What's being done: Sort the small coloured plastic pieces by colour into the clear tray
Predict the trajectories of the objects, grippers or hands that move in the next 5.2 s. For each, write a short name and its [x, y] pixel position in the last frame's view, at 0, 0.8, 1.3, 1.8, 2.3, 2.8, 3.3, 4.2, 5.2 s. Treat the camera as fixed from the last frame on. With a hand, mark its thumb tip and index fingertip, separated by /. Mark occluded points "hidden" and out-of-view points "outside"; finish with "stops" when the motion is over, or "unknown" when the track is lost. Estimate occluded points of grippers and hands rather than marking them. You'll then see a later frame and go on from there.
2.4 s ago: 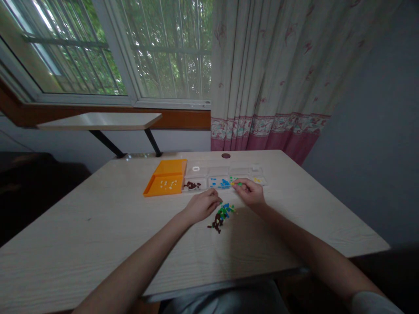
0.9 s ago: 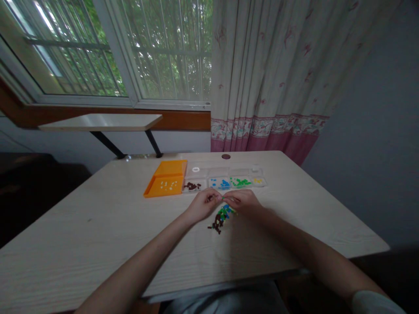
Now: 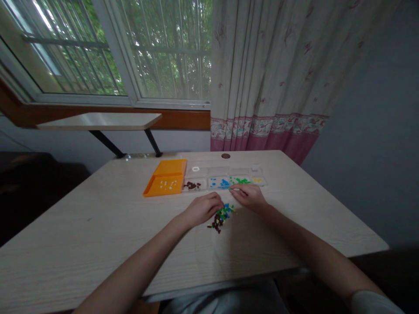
small yellow plastic piece: [230, 189] [251, 176] hidden hidden hidden hidden hidden hidden hidden
small green plastic piece: hidden [221, 200] [222, 198] [228, 191] [230, 189] [232, 187] [242, 177] hidden hidden
left hand: [220, 207]/[224, 209] [217, 198]/[219, 201] [219, 197]/[220, 200] [220, 203]/[224, 203] [219, 206]/[223, 207] [218, 207]/[221, 208] [216, 206]/[222, 207] [217, 200]/[219, 200] [215, 194]/[216, 195]
right hand: [232, 191]/[230, 190] [252, 176]/[251, 176] [225, 201]/[224, 200] [230, 193]/[229, 191] [232, 190]/[230, 188] [234, 188]/[233, 186] [244, 179]/[242, 177] [223, 200]/[221, 197] [237, 212]/[239, 210]

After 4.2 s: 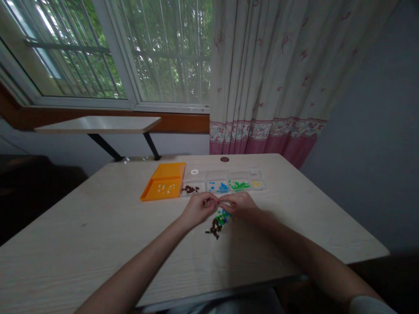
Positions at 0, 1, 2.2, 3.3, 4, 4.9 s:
small white plastic piece: hidden hidden [226, 204] [222, 201] [219, 200] [154, 183]
left hand: [215, 204]/[218, 204] [213, 198]/[214, 199] [204, 195]/[207, 196] [221, 203]/[221, 203] [215, 202]/[217, 201] [155, 187]/[153, 188]
right hand: [222, 204]/[219, 201] [236, 217]/[238, 214] [228, 207]/[227, 206] [224, 202]/[223, 202] [234, 205]/[231, 206] [236, 211]/[232, 210]

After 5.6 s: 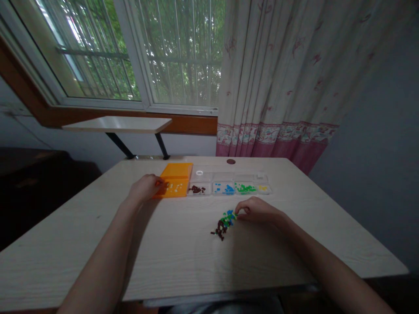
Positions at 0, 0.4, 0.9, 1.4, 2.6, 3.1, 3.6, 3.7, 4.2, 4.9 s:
small yellow plastic piece: hidden hidden hidden [225, 204] [236, 197] [254, 185] hidden hidden hidden hidden
small green plastic piece: hidden hidden hidden hidden hidden hidden hidden hidden [224, 206] [236, 196]
left hand: [164, 184]/[162, 185] [190, 186]/[190, 186] [224, 211]/[221, 211] [223, 208]/[223, 208] [221, 213]/[223, 214] [216, 212]/[220, 213] [218, 211]/[219, 213] [220, 210]/[219, 211] [223, 207]/[222, 207] [222, 213]/[227, 211]
right hand: [241, 218]/[236, 215] [237, 210]/[236, 211] [228, 208]/[228, 211] [227, 210]/[226, 206] [237, 198]/[237, 196] [256, 186]/[256, 185] [246, 191]/[244, 191] [236, 202]/[234, 201] [227, 210]/[226, 206] [238, 196]/[237, 194]

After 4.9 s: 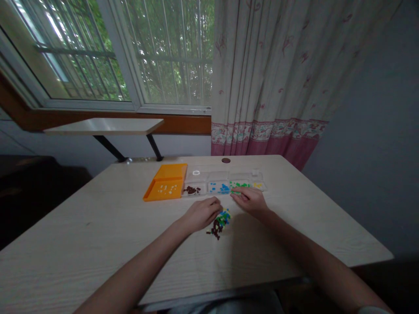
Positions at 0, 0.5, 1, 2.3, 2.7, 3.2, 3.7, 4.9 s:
small green plastic piece: [231, 194] [231, 194] [244, 183] hidden hidden hidden hidden hidden
left hand: [218, 213]/[222, 211] [217, 212]/[221, 212] [215, 212]/[219, 211] [218, 210]/[226, 209] [216, 209]/[218, 211] [210, 208]/[213, 210] [211, 206]/[212, 208] [221, 204]/[221, 205]
right hand: [232, 195]/[232, 192] [233, 195]/[233, 192] [246, 185]/[245, 183] [233, 193]/[229, 188] [235, 189]/[232, 186] [230, 189]/[228, 185] [228, 200]/[225, 201] [223, 205]/[223, 206]

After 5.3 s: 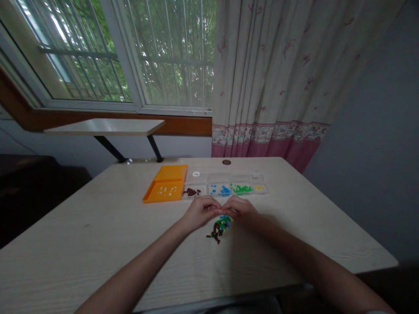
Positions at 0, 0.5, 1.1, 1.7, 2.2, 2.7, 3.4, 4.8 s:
small yellow plastic piece: [222, 208] [231, 194] [248, 180] [258, 184] hidden hidden hidden hidden
small yellow plastic piece: hidden hidden hidden [223, 205] [224, 201] [230, 193] [249, 182] hidden
left hand: [223, 211]/[221, 211] [221, 213]/[228, 213] [223, 211]/[227, 212] [221, 204]/[222, 207] [223, 202]/[223, 205] [225, 211]/[232, 210] [223, 210]/[226, 212] [222, 212]/[223, 213]
right hand: [224, 213]/[223, 212] [233, 196]/[230, 197] [250, 184]/[247, 184] [259, 184]/[257, 185] [224, 205]/[227, 204] [231, 195]/[231, 195] [251, 185]/[248, 184] [236, 193]/[232, 190]

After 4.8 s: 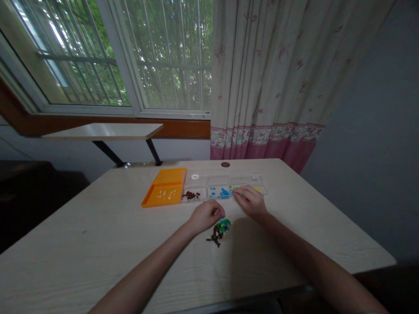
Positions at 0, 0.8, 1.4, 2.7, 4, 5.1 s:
small blue plastic piece: [232, 192] [225, 188] [221, 187] hidden hidden hidden
small blue plastic piece: hidden [221, 215] [222, 216] [231, 192] hidden hidden
small blue plastic piece: hidden hidden hidden hidden [221, 210] [229, 187]
right hand: [235, 195]/[232, 192] [227, 190]/[225, 190] [223, 187]/[223, 189] [234, 193]/[231, 193] [225, 210]/[223, 209] [231, 189]/[229, 188]

